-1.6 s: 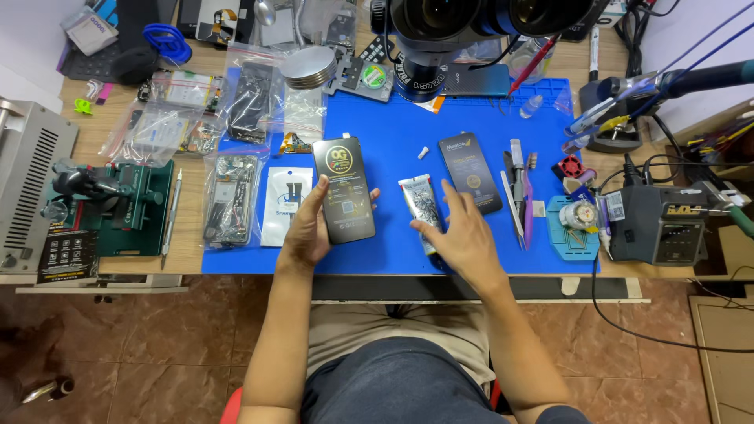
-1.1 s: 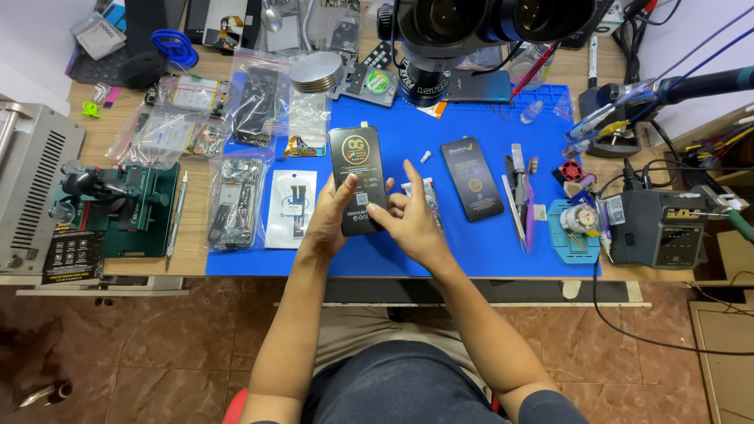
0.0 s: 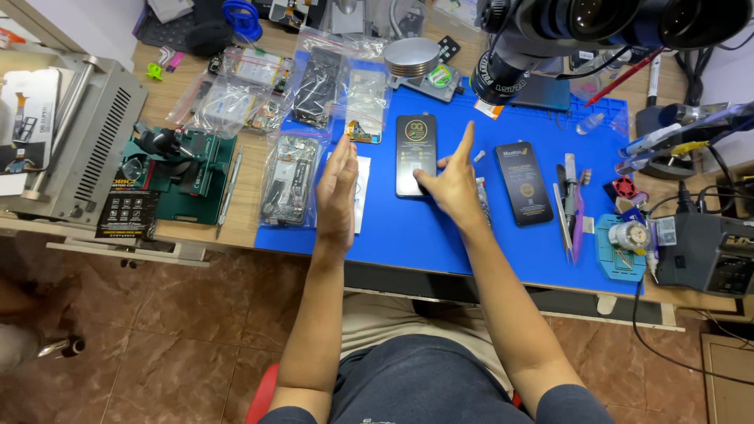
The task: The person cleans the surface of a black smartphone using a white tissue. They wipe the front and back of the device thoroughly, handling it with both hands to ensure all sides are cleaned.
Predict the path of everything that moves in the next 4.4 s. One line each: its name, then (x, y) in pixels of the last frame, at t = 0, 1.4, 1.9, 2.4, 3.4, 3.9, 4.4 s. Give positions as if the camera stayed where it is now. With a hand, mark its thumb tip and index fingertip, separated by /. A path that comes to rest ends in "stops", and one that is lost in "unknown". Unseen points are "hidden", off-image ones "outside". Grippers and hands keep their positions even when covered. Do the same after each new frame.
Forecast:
silver and yellow glue tube: (482, 200) (577, 175) (560, 173) (562, 172) (517, 170) (493, 177) (493, 177)
small white glue cap: (479, 155) (495, 163) (516, 180) (516, 181) (493, 228) stops
left hand: (353, 160)/(344, 135) (493, 167)/(490, 161) (513, 185)/(517, 178) (513, 184)/(519, 176) (476, 200)/(476, 182) (462, 189)/(473, 182) (502, 196)/(514, 175)
right hand: (419, 175)/(473, 123) (574, 177)/(579, 168) (566, 167)/(554, 158) (570, 169)/(556, 157) (494, 172)/(534, 157) (516, 185)/(520, 192) (523, 191)/(509, 192)

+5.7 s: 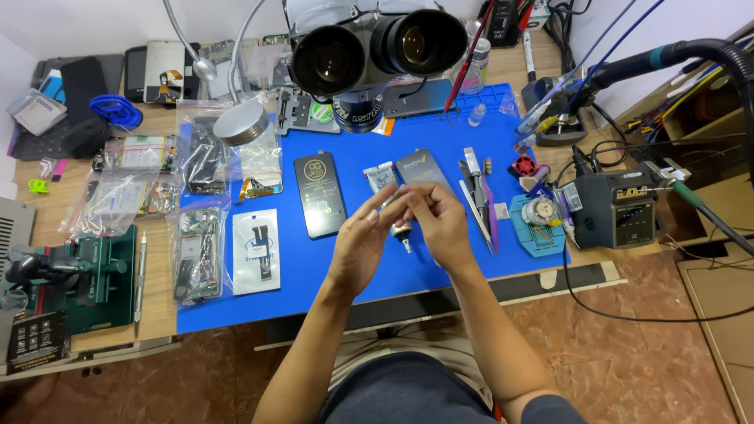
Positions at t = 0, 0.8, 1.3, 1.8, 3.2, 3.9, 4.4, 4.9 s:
small dark SIM tray: hidden hidden hidden hidden hidden hidden outside (22, 243)
orange and white tissue pack: hidden hidden hidden hidden outside outside outside (88, 143)
white tissue: hidden hidden hidden hidden hidden hidden outside (125, 133)
left hand: (378, 214)/(394, 184) (366, 204)/(377, 199) (371, 205)/(370, 213) (319, 204)/(308, 219) (5, 241)/(8, 232) outside outside outside
right hand: (406, 189)/(400, 195) (428, 186)/(414, 209) (421, 197)/(414, 191) (340, 215)/(330, 194) (35, 204)/(12, 186) outside outside (184, 165)/(203, 169)

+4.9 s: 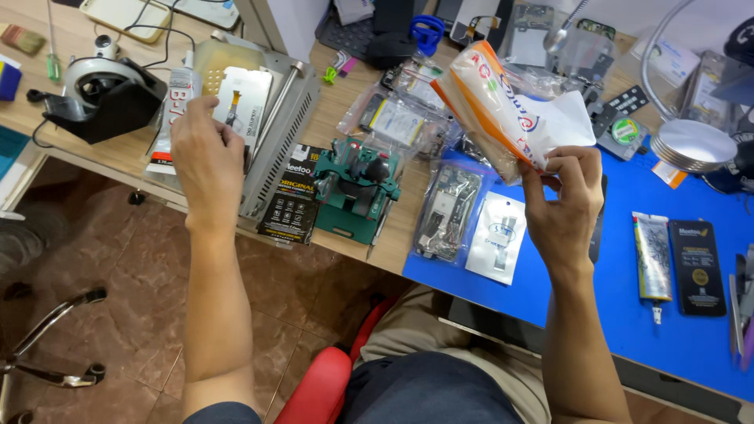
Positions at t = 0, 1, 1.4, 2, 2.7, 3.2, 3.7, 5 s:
black smartphone with gold OG logo film: (598, 221) (598, 221) (598, 221) (598, 221) (598, 221) (599, 219) (656, 260) (657, 273)
small dark SIM tray: (347, 160) (600, 238) (619, 266) (644, 302) stops
orange and white tissue pack: (504, 112) (591, 155) stops
white tissue: (563, 124) (599, 180) stops
left hand: (224, 133)/(216, 103) (581, 240)/(566, 204) (605, 249)/(608, 244) (592, 241)/(601, 233) (596, 227)/(586, 264) (564, 222)/(568, 248) (581, 234)/(580, 195) (646, 259)/(645, 250)
right hand: (523, 157)/(545, 173) (606, 241)/(594, 226) (662, 277)/(657, 269) (666, 283)/(672, 292) (621, 232)/(654, 213) (573, 222)/(608, 203) (646, 255)/(639, 231) (638, 287)/(658, 245)

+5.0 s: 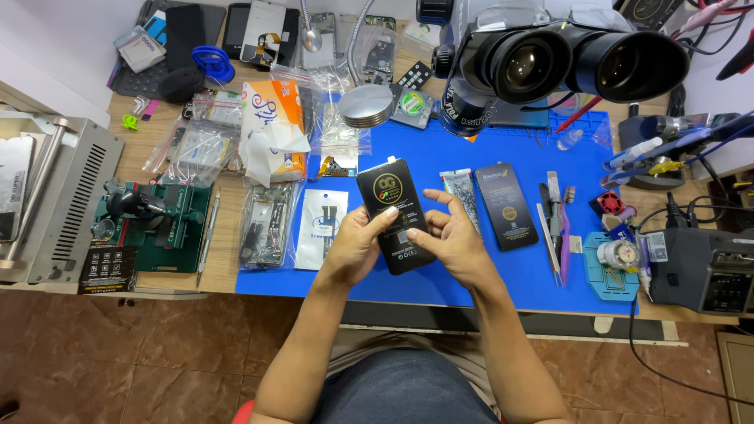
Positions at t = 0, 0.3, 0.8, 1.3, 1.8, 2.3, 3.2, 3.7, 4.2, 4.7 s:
black smartphone with gold OG logo film: (396, 217) (388, 206) (399, 249) (357, 212) (358, 212) (358, 215) (368, 216) (372, 212) (385, 218) (373, 222)
small dark SIM tray: (422, 246) (422, 246) (422, 246) (422, 246) (422, 246) (419, 243) (405, 251) (408, 246) hidden hidden
left hand: (398, 207)/(402, 199) (380, 201)/(380, 182) (401, 264)/(408, 245) (356, 210)/(368, 213) (362, 214)/(371, 204) (372, 226)/(373, 203) (387, 240)/(382, 199) (391, 234)/(381, 201) (403, 244)/(397, 202) (392, 238)/(381, 217)
right hand: (408, 234)/(423, 192) (421, 224)/(441, 184) (409, 215)/(418, 166) (431, 255)/(424, 239) (429, 256)/(422, 239) (427, 256)/(420, 223) (413, 245)/(407, 200) (415, 245)/(409, 207) (404, 253)/(409, 211) (457, 219)/(475, 177)

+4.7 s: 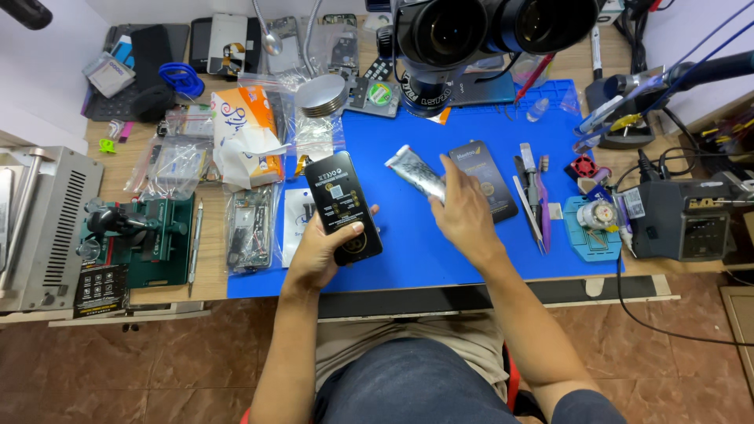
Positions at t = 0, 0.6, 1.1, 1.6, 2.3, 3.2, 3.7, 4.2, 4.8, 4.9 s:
black smartphone with gold OG logo film: (343, 208) (368, 197) (400, 213) stops
silver and yellow glue tube: (418, 174) (384, 132) stops
white tissue: (247, 154) (247, 154) (233, 163) (202, 147) (405, 200) hidden hidden hidden hidden (556, 21)
left hand: (366, 223)/(354, 204) (373, 198)/(373, 195) (248, 160)/(217, 143) (173, 144)/(160, 137) (382, 210)/(397, 177) (357, 218)/(365, 201) (359, 214)/(365, 197) (357, 213)/(364, 195) (359, 212)/(356, 197) (361, 212)/(357, 197)
right hand: (433, 199)/(444, 155) (390, 217)/(399, 166) (416, 216)/(402, 180) (402, 214)/(407, 188) (425, 183)/(411, 165) (578, 11)/outside (555, 32)/(558, 43) (549, 35)/(541, 44) (546, 31)/(542, 28) (552, 31)/(550, 11)

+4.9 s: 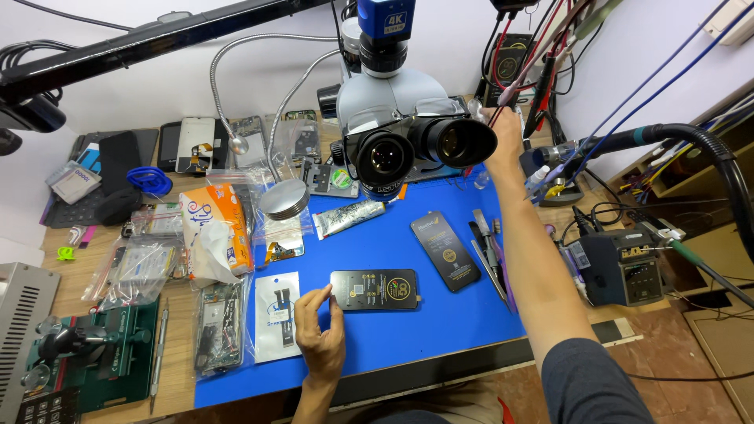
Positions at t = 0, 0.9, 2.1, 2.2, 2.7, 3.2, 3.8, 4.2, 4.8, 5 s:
black smartphone with gold OG logo film: (373, 290) (379, 292) (371, 291) (366, 292) (358, 303) (360, 310) (354, 301) (347, 290) (335, 276) (336, 269)
white tissue: (485, 115) (451, 290) (440, 300) (430, 304) (392, 261) (385, 292) (374, 293) (377, 330) (385, 342) (390, 304)
left hand: (334, 300)/(328, 286) (375, 288)/(368, 261) (388, 300)/(381, 292) (378, 293)/(377, 278) (372, 308)/(370, 277) (369, 304)/(375, 287) (361, 289)/(364, 275) (349, 282)/(349, 268) (333, 269)/(331, 254) (342, 271)/(331, 251)
right hand: (484, 124)/(479, 108) (461, 285)/(459, 270) (451, 293)/(446, 275) (436, 293)/(428, 278) (406, 274)/(389, 269) (403, 305)/(379, 302) (383, 315)/(365, 307) (392, 339)/(371, 337) (397, 333)/(377, 331) (398, 306)/(379, 298)

